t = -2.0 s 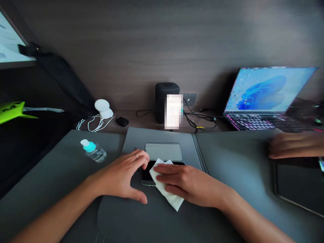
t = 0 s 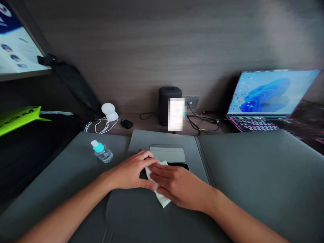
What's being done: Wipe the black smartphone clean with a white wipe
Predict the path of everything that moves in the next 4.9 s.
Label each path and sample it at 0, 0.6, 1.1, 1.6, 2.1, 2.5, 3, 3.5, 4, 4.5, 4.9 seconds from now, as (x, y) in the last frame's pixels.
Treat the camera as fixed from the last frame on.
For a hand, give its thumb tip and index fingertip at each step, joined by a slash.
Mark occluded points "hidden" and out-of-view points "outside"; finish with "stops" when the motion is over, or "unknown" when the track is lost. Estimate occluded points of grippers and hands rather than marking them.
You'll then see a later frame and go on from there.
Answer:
left hand: (157, 190)/(163, 161) (157, 186)/(163, 157) (158, 188)/(164, 163) (156, 186)/(163, 163) (154, 184)/(162, 162) (154, 185)/(162, 163) (153, 188)/(162, 162) (153, 187)/(162, 162) (152, 183)/(161, 162) stops
right hand: (160, 189)/(150, 179) (160, 187)/(149, 176) (164, 187)/(152, 182) (166, 184)/(156, 184) (171, 183)/(163, 183) (172, 180)/(168, 183) (178, 178)/(172, 182) (182, 176)/(174, 182) (181, 176)/(171, 183) (173, 179)/(161, 182) (173, 179)/(161, 182)

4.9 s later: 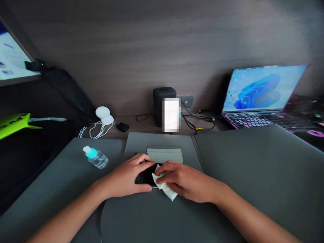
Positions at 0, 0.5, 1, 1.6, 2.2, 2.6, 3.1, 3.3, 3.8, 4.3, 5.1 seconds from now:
left hand: (149, 187)/(159, 165) (149, 187)/(159, 165) (149, 187)/(157, 165) (153, 192)/(158, 160) (152, 191)/(159, 161) (152, 190)/(159, 162) stops
right hand: (169, 182)/(158, 186) (168, 181)/(157, 182) (165, 183)/(157, 185) (158, 193)/(149, 183) (158, 195)/(150, 183) (161, 190)/(148, 187) (162, 192)/(152, 190) (160, 192)/(153, 194) (160, 190)/(154, 192) (160, 186)/(157, 191) (159, 193)/(153, 191)

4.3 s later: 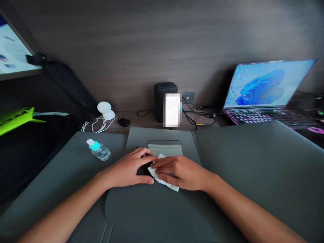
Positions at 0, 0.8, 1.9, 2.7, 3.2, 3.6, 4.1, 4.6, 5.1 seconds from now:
right hand: (161, 176)/(157, 180) (159, 182)/(154, 180) (161, 183)/(158, 183) (162, 179)/(157, 179) (161, 184)/(156, 184) (161, 182)/(155, 181) (162, 175)/(153, 177) (180, 170)/(172, 172) (178, 174)/(172, 177)

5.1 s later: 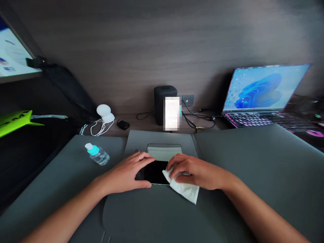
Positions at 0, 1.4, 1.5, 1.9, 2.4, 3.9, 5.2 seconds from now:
right hand: (179, 179)/(173, 183) (183, 175)/(186, 178) (185, 178)/(187, 179) (187, 180)/(187, 176) (186, 170)/(189, 172) (188, 173)/(191, 174) (174, 167)/(176, 169)

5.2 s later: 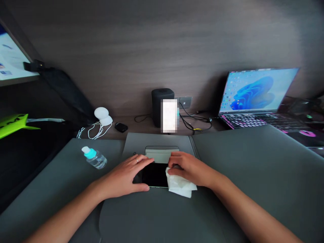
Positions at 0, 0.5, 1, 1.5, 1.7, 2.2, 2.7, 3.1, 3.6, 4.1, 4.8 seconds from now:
right hand: (171, 169)/(173, 172) (171, 172)/(173, 175) (172, 171)/(172, 174) (172, 171)/(173, 174) (170, 171)/(171, 174) (166, 168)/(167, 171) (166, 167)/(164, 170) (165, 176)/(165, 177) (165, 175)/(167, 177) (166, 174)/(167, 178) (164, 180)/(167, 184)

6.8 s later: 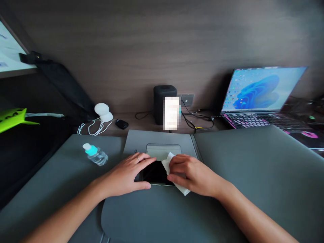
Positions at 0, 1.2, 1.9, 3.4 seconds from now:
right hand: (169, 177)/(173, 182) (171, 181)/(168, 181) (168, 180)/(165, 182) (159, 190)/(152, 184)

